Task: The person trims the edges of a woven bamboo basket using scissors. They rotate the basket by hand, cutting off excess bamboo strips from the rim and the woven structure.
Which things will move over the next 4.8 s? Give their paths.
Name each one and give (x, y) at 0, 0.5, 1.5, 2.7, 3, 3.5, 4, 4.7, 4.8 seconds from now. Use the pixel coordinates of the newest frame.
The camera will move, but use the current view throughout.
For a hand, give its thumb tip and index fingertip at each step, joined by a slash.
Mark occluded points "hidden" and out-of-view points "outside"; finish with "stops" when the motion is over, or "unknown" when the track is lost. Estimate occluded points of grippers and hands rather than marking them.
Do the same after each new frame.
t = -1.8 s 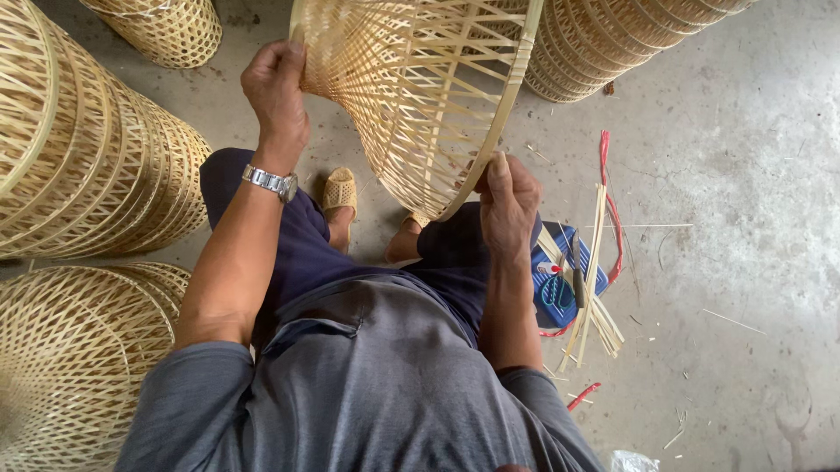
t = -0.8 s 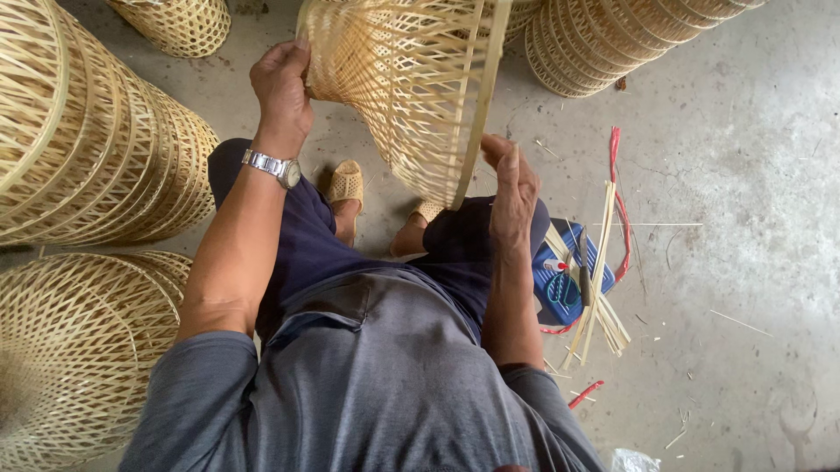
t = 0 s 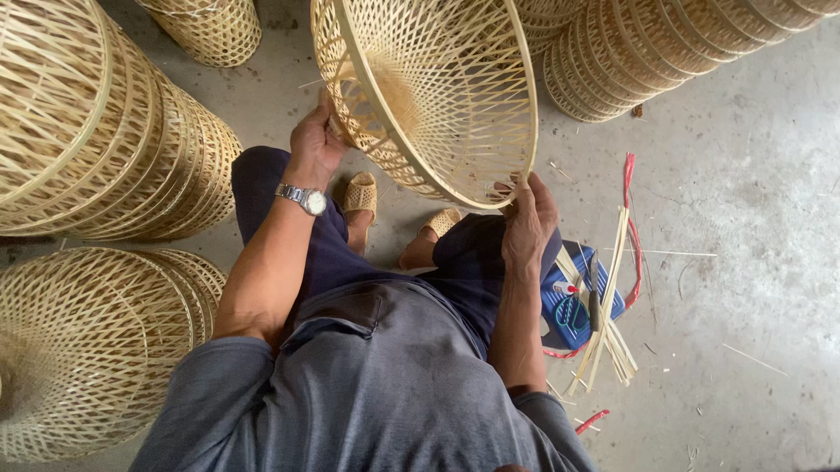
woven bamboo basket: (430, 92) (429, 114) (364, 59) (1, 388) (60, 404) (101, 354) (84, 354) (115, 338) (115, 338)
left hand: (317, 103)/(333, 96) (295, 82)/(317, 80) (394, 38)/(392, 37) (335, 217)/(325, 223) outside (12, 343)/(15, 342) (22, 334)/outside (295, 135)/(271, 113) (361, 116)/(344, 96)
right hand: (523, 182)/(520, 165) (522, 186)/(527, 167) (506, 212)/(501, 213) (433, 211)/(446, 212) (429, 215)/(444, 214) (429, 214)/(443, 212) (423, 211)/(438, 209) (443, 228)/(443, 223) (443, 220)/(450, 218)

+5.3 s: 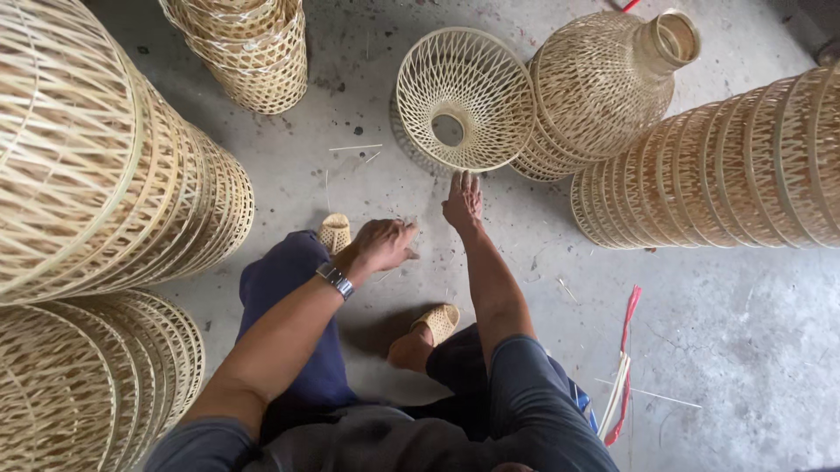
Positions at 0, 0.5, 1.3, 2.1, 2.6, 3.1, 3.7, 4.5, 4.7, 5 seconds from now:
woven bamboo basket: (465, 101) (461, 127) (508, 205) (512, 277) (509, 295) (501, 283) (489, 274) (497, 270) stops
left hand: (411, 247)/(408, 233) (415, 246)/(408, 229) (394, 172)/(392, 192) (408, 221)/(413, 221) (394, 252)/(402, 236) (385, 231)/(391, 222) (370, 232)/(380, 231) (397, 243)/(403, 230) stops
right hand: (439, 200)/(457, 163) (436, 186)/(438, 184) (567, 297)/(558, 288) (602, 378)/(636, 362) (594, 405)/(619, 401) (595, 402)/(634, 383) (575, 372)/(600, 365) (603, 372)/(590, 349) stops

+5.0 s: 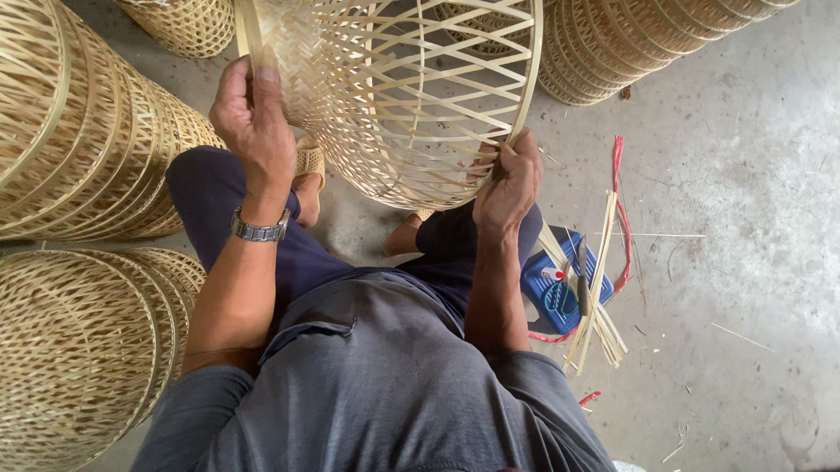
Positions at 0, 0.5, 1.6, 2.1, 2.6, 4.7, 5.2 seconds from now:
woven bamboo basket: (396, 89) (411, 91) (381, 78) (366, 85) (355, 99) (370, 93) (360, 83)
left hand: (264, 65)/(276, 62) (317, 51)/(314, 51) (353, 25)/(349, 11) unknown
right hand: (511, 152)/(492, 126) (518, 155)/(503, 132) (439, 124)/(445, 111) (437, 130)/(438, 120) (446, 137)/(432, 118) (413, 109)/(419, 92) outside

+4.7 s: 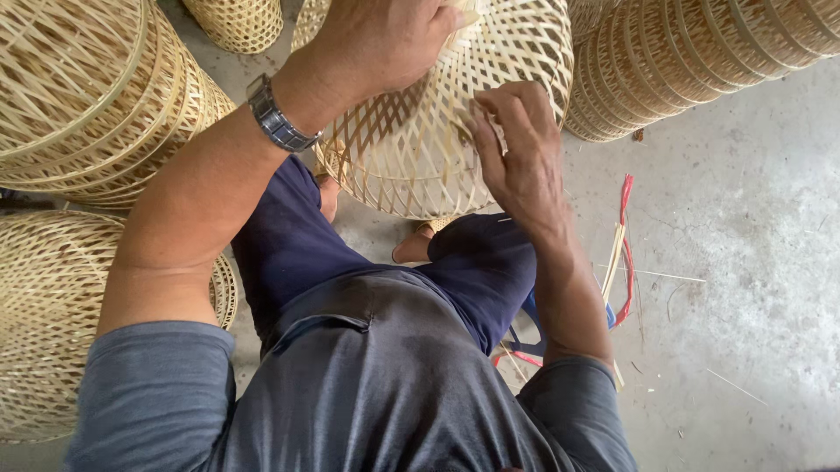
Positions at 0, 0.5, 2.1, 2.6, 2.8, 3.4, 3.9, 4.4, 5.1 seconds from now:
woven bamboo basket: (436, 92) (426, 81) hidden hidden hidden (418, 107) (402, 94) (446, 95) (457, 57)
dark-handled cutting knife: (587, 307) (587, 307) (587, 307) (587, 307) (587, 307) (587, 307) (585, 302) (584, 313) (619, 327)
right hand: (474, 113)/(482, 98) outside (529, 161)/(529, 150) (546, 198)/(548, 195) (554, 266)/(556, 268) (529, 315)/(530, 320) (586, 311)/(586, 311) (583, 316)/(586, 322) (610, 320)/(608, 321)

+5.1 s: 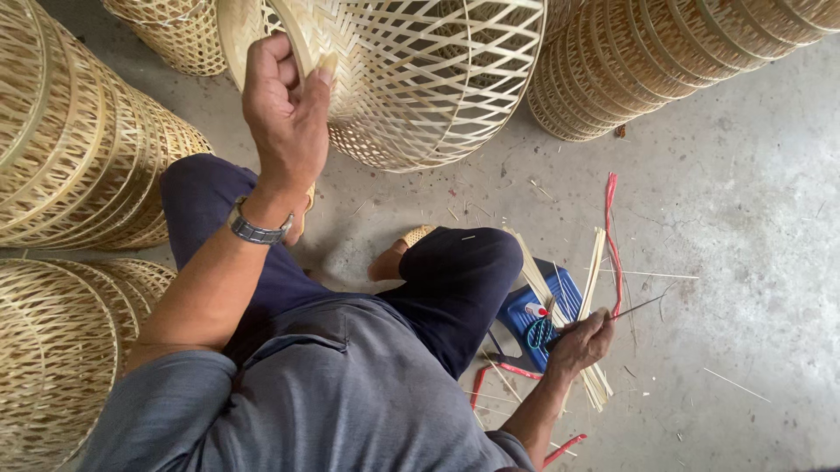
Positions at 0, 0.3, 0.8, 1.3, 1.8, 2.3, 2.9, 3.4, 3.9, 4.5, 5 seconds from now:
woven bamboo basket: (400, 68) (394, 55) (369, 55) (383, 74) (371, 65) (361, 57) (353, 57) (364, 60) (353, 57) (347, 54) (342, 58)
dark-handled cutting knife: (606, 319) (553, 240) (476, 125) (480, 88) (465, 58) (451, 75) (437, 64) (431, 85) (395, 113) (436, 79) (437, 93)
left hand: (324, 66)/(310, 47) (331, 85)/(308, 61) (340, 118)/(312, 85) (332, 79)/(309, 39) (350, 103)/(326, 60) (349, 117)/(322, 72) (356, 129)/(326, 87) (357, 137)/(329, 95) (356, 135)/(328, 98) (353, 140)/(328, 102) (349, 141)/(321, 105)
right hand: (597, 313)/(596, 313) (550, 234)/(558, 213) (467, 129)/(481, 101) (467, 94)/(504, 31) (451, 64)/outside (452, 74)/(459, 24) (432, 77)/(448, 14) (426, 92)/(442, 38) (394, 121)/(401, 73) (423, 84)/(448, 27) (427, 98)/(454, 47)

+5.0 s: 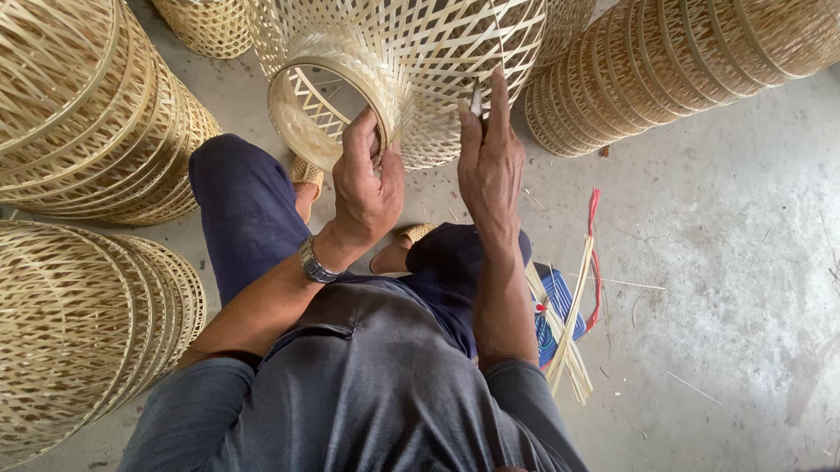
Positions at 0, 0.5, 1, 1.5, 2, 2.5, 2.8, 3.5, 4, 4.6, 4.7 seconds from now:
woven bamboo basket: (400, 66) (393, 68) (395, 67) (415, 79) (413, 75) (406, 77) (406, 81) (410, 77) (400, 74) (405, 86) (407, 86)
dark-handled cutting knife: (478, 108) (471, 104) (444, 136) (475, 133) (457, 126) (463, 112) (451, 128) (449, 130) (452, 119) (499, 189) (506, 189)
left hand: (393, 143)/(375, 108) (391, 150)/(378, 114) (385, 135)/(367, 97) (381, 118)/(365, 78) (385, 117)/(370, 79) (385, 123)/(369, 85) (388, 122)/(372, 85) (397, 132)/(380, 92) (404, 139)/(388, 101) (390, 129)/(385, 87) (388, 123)/(386, 82)
right hand: (469, 111)/(500, 67) (467, 106)/(482, 68) (437, 146)/(448, 104) (466, 138)/(506, 91) (452, 127)/(468, 84) (453, 120)/(484, 72) (447, 130)/(463, 85) (441, 136)/(475, 90) (443, 127)/(468, 83) (436, 152)/(435, 113) (445, 148)/(444, 110)

